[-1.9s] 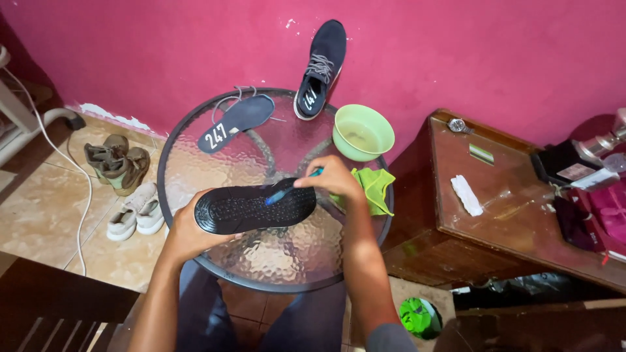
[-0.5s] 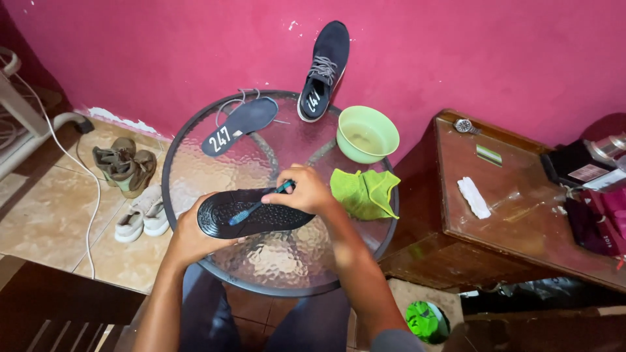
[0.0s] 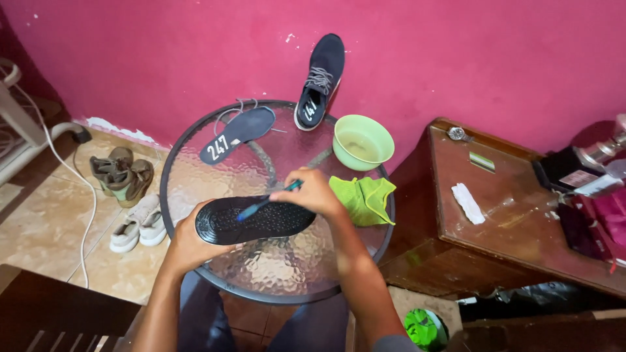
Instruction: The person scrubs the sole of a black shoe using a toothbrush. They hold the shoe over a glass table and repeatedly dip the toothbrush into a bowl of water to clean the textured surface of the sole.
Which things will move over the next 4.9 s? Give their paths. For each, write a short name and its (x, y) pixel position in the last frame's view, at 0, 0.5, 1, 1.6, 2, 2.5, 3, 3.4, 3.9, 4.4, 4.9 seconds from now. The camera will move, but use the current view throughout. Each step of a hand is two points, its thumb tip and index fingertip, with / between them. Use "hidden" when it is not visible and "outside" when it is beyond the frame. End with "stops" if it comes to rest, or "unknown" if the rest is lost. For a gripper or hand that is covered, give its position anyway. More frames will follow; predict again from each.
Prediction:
blue toothbrush: (269, 199) (266, 198) (253, 215) (270, 193) (265, 198) (257, 214) (271, 196) (276, 191) (254, 212) (268, 196) (265, 194)
right hand: (274, 200)/(285, 188) (272, 199)/(285, 189) (259, 214)/(274, 202) (274, 191)/(289, 183) (270, 197)/(285, 188) (261, 212)/(275, 199) (275, 196)/(287, 185) (279, 189)/(293, 182) (258, 210)/(272, 198) (272, 194)/(285, 185) (269, 192)/(286, 187)

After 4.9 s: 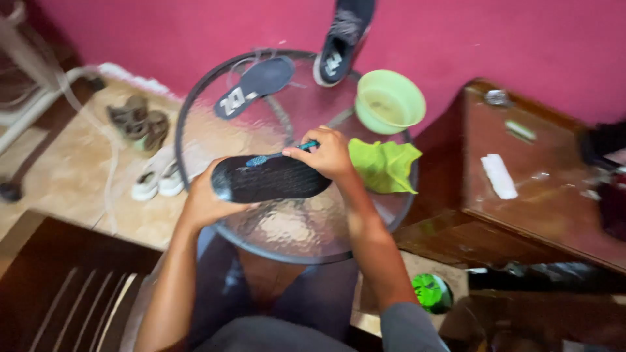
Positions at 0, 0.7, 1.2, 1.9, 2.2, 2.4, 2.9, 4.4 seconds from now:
blue toothbrush: (282, 154) (267, 159) (267, 161) (257, 175) (259, 173) (277, 160) (270, 173) (288, 158)
right hand: (286, 152)/(304, 147) (269, 159)/(292, 152) (270, 160)/(293, 155) (257, 173)/(280, 165) (260, 172)/(284, 162) (278, 158)/(299, 151) (271, 172)/(290, 160) (290, 158)/(305, 148)

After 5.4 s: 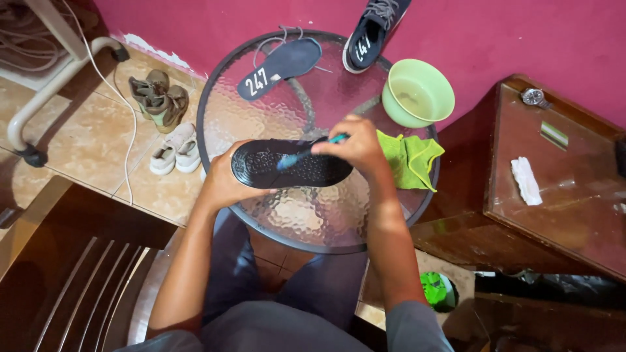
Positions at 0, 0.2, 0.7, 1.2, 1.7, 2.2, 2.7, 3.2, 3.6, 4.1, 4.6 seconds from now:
blue toothbrush: (312, 151) (324, 146) (317, 161) (359, 114) (427, 107) (441, 114) (460, 105) (455, 125) (459, 127) (445, 137) (440, 126)
right hand: (312, 150)/(328, 138) (327, 143)/(341, 136) (320, 161)/(331, 148) (362, 116)/(371, 110) (443, 112)/(440, 112) (457, 129)/(454, 127) (470, 128)/(466, 117) (461, 144)/(456, 136) (465, 147)/(461, 134) (451, 152)/(447, 146) (441, 154)/(439, 139)

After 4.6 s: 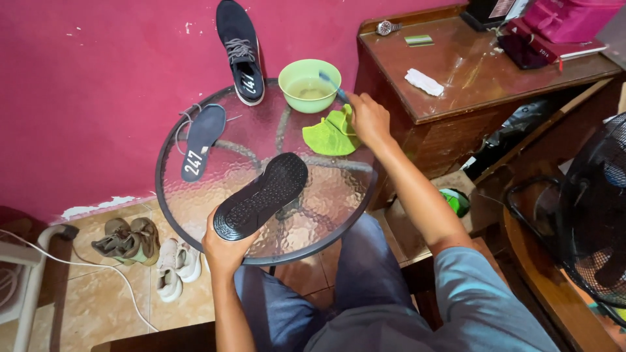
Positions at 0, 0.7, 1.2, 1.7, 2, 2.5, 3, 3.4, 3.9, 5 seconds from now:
blue toothbrush: (338, 91) (340, 103) (301, 187) (304, 174) (297, 177) (310, 165) (314, 168) (318, 172) (320, 170) (307, 184)
right hand: (354, 107)/(346, 99) (355, 128)/(352, 105) (322, 200)/(311, 193) (319, 191)/(312, 188) (315, 190)/(308, 189) (324, 178)/(319, 180) (329, 182)/(320, 169) (331, 188)/(324, 182) (327, 184)/(317, 172) (318, 199)/(314, 197)

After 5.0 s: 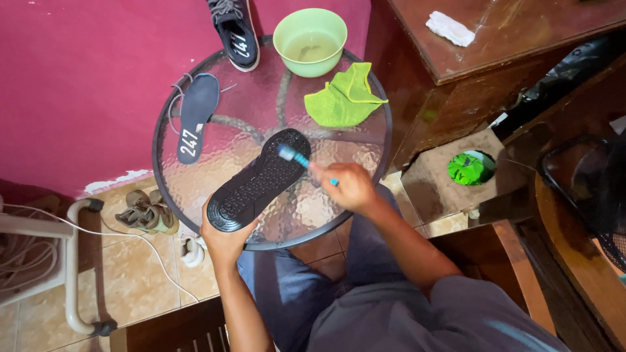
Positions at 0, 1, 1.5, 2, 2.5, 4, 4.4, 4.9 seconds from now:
black shoe: (259, 181) (259, 180) (260, 179) (258, 179) (259, 181) (259, 183) (258, 178) (261, 162)
blue toothbrush: (308, 164) (319, 157) (321, 149) (299, 172) (288, 183) (278, 179) (278, 170) (286, 154)
left hand: (260, 219)/(217, 193) (260, 218)/(215, 193) (259, 216)/(215, 194) (259, 216)/(215, 194) (258, 218)/(215, 194) (260, 216)/(216, 192) (262, 212)/(218, 190) (263, 197)/(221, 172)
right hand: (320, 181)/(316, 178) (331, 171)/(325, 170) (332, 163)/(325, 158) (311, 183)/(306, 183) (304, 192)/(292, 187) (292, 192)/(285, 188) (296, 181)/(281, 175) (301, 165)/(292, 163)

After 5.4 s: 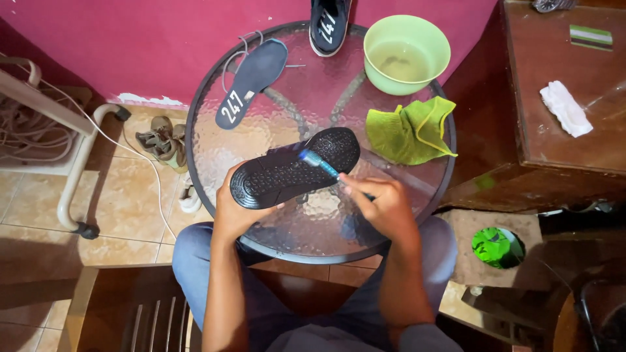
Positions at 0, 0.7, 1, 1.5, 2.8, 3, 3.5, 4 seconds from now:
blue toothbrush: (333, 172) (315, 182) (331, 175) (349, 170) (339, 169) (369, 156) stops
right hand: (347, 188)/(338, 180) (333, 206)/(321, 203) (338, 194)/(331, 191) (358, 190)/(352, 188) (347, 187)/(340, 182) (376, 178)/(368, 168) (384, 180)/(377, 166) (380, 181)/(373, 165)

